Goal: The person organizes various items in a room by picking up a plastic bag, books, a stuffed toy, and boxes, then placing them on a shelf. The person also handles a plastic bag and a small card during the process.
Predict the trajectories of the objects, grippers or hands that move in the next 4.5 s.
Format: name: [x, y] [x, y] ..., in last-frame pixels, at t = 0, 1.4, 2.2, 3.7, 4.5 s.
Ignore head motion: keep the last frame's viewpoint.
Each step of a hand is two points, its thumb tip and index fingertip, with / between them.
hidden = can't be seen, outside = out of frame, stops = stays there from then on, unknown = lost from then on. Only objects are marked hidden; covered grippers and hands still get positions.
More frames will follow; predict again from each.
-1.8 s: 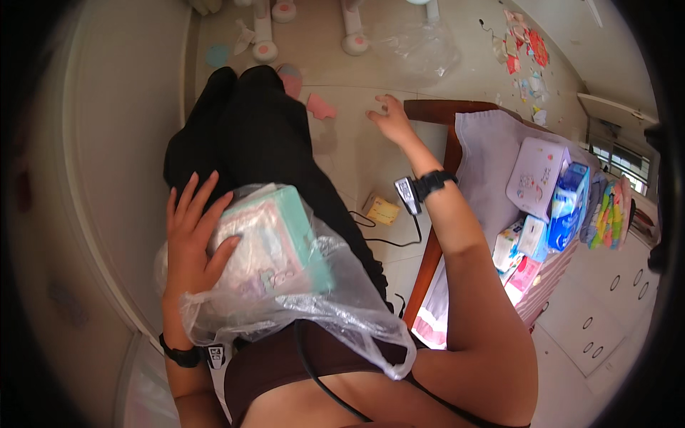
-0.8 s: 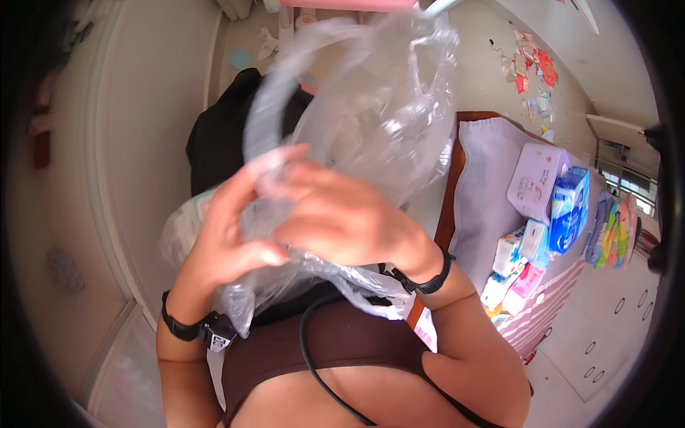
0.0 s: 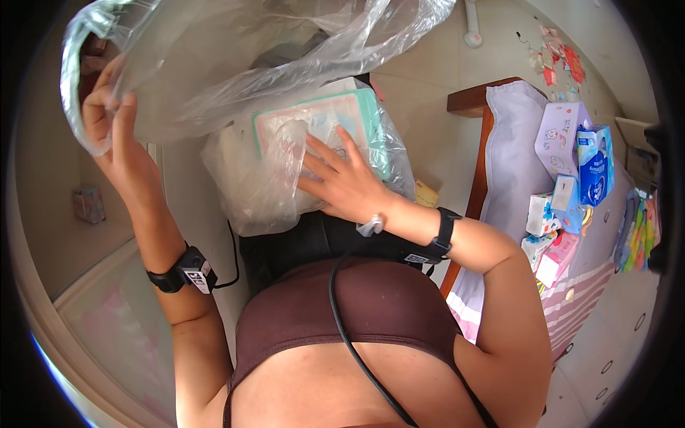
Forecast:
clear plastic bag: [252, 59] [209, 92] [272, 72] [354, 182] [310, 152]
teal and pink package in a plastic bag: [310, 144] [239, 72] hidden [351, 130] [339, 162]
left hand: [128, 94]/[124, 99] [281, 263]/[305, 255] [202, 140]/[168, 97] [202, 184]/[194, 134] [281, 247]/[262, 199]
right hand: [325, 197]/[296, 174] [273, 70]/[265, 79] [397, 38]/[394, 7] [324, 231]/[312, 229] [347, 252]/[332, 231]

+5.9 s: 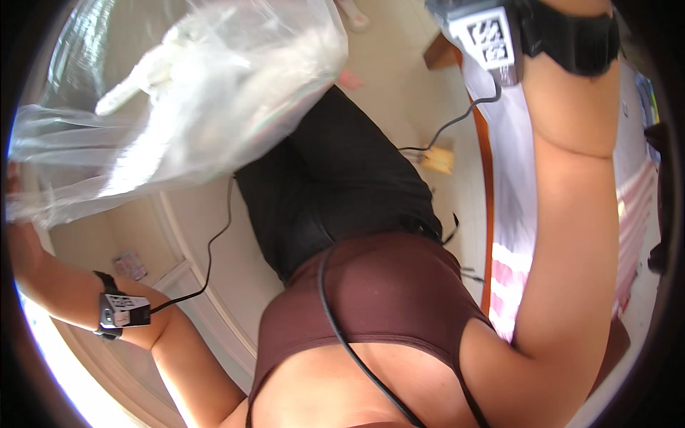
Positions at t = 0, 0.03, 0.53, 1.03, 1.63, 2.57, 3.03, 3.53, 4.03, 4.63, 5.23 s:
clear plastic bag: [182, 102] [169, 101] [219, 106] [268, 108] [261, 84] [285, 131] [282, 136] [265, 129] [250, 117] [252, 118] [136, 143]
teal and pink package in a plastic bag: [241, 91] [228, 87] [231, 87] [271, 102] [268, 79] [276, 122] [279, 128] [264, 128] [250, 117] [252, 118] [130, 144]
right hand: outside outside [268, 175]/[256, 177] [363, 176]/[360, 165] [261, 232]/[232, 179] [292, 155]/[268, 113] [351, 157]/[313, 127] [310, 110]/[318, 104] [266, 118]/[246, 91] [268, 79]/[253, 73] [232, 82]/[226, 94]

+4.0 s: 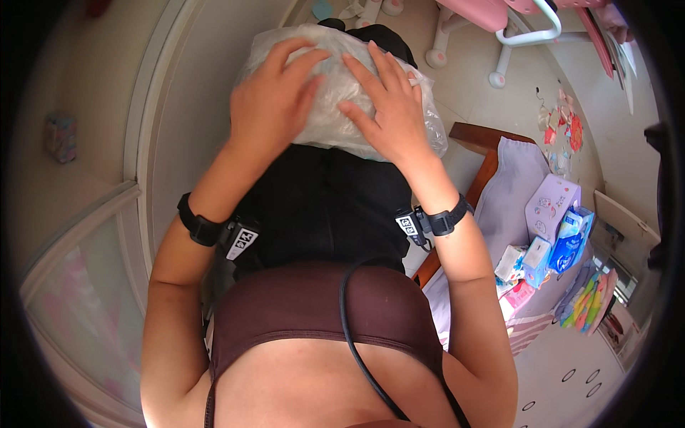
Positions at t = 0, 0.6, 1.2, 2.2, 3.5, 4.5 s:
clear plastic bag: [334, 94] [326, 89] outside [100, 36] [105, 9] hidden
teal and pink package in a plastic bag: [334, 94] [326, 89] outside [99, 33] [102, 11] hidden
left hand: [329, 95]/[338, 59] [334, 121]/[365, 103] [120, 28]/[133, 22] [106, 40]/[82, 35] [76, 22]/[79, 23] unknown
right hand: [343, 106]/[349, 61] [374, 68]/[364, 46] [353, 44]/[321, 38] [363, 40]/[332, 36] [395, 55]/[363, 48] [578, 410]/[599, 391]

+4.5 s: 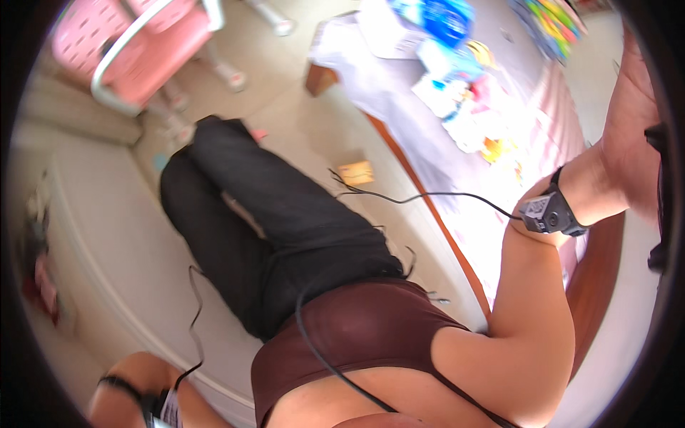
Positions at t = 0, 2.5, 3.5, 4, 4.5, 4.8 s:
dark blue and turquoise tissue multipack: [441, 19] [441, 19] [432, 15] [446, 19] [233, 160] [169, 226]

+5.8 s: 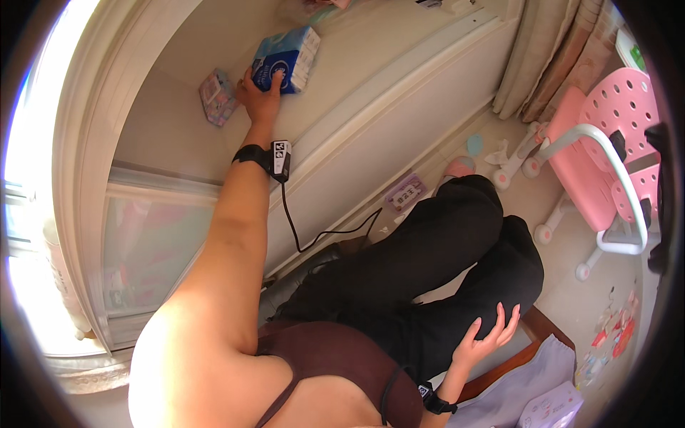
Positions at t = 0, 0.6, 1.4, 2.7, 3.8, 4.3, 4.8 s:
dark blue and turquoise tissue multipack: [285, 60] [280, 37] [279, 24] hidden [290, 10] stops
light blue tissue pack: outside outside outside outside [462, 425] [417, 87] outside
pink tissue pack: hidden hidden hidden outside outside [509, 228] [488, 92]
white tissue pack with blue and orange flowers: outside outside outside outside hidden hidden [272, 21]
white tissue pack with blue and yellow flowers: hidden hidden hidden outside [496, 373] [477, 198] [452, 83]
left hand: [283, 76]/[247, 70] [288, 53]/[259, 45] [288, 41]/[256, 33] [506, 402]/[514, 385] outside/[476, 413] [408, 104]/[412, 88] [266, 0]/[262, 4]
right hand: [484, 318]/[500, 306] [483, 321]/[500, 310] [483, 329]/[501, 317] outside outside [540, 235]/[520, 209] [511, 81]/[492, 75]

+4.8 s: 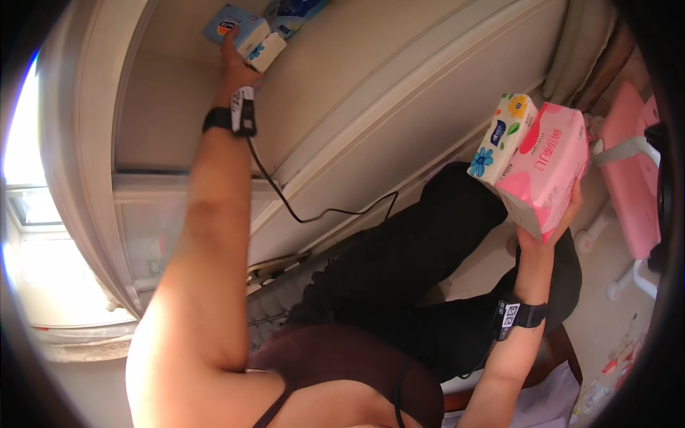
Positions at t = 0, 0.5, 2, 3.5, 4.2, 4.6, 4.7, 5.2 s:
light blue tissue pack: [236, 27] [248, 32] [287, 5] [287, 5] [287, 5] [287, 5] [287, 5] [293, 0]
pink tissue pack: [544, 169] [553, 172] [522, 203] [383, 47] stops
white tissue pack with blue and orange flowers: [264, 50] [263, 61] [241, 107] [236, 70] [239, 97] [239, 97] [239, 97] hidden
white tissue pack with blue and yellow flowers: [501, 139] [509, 147] [499, 122] [286, 73] [243, 63] [241, 60] [248, 57] hidden
left hand: [246, 29]/[249, 28] [247, 38]/[224, 35] [509, 232]/[477, 95] [244, 73]/[213, 82] [241, 51]/[239, 46] [237, 49]/[237, 46] [249, 45]/[239, 44] outside
right hand: [576, 176]/[554, 150] [578, 179]/[557, 152] [551, 257]/[537, 187] [523, 235]/[503, 193] [525, 241]/[507, 199] [524, 240]/[506, 199] [526, 242]/[508, 201] [522, 246]/[505, 205]

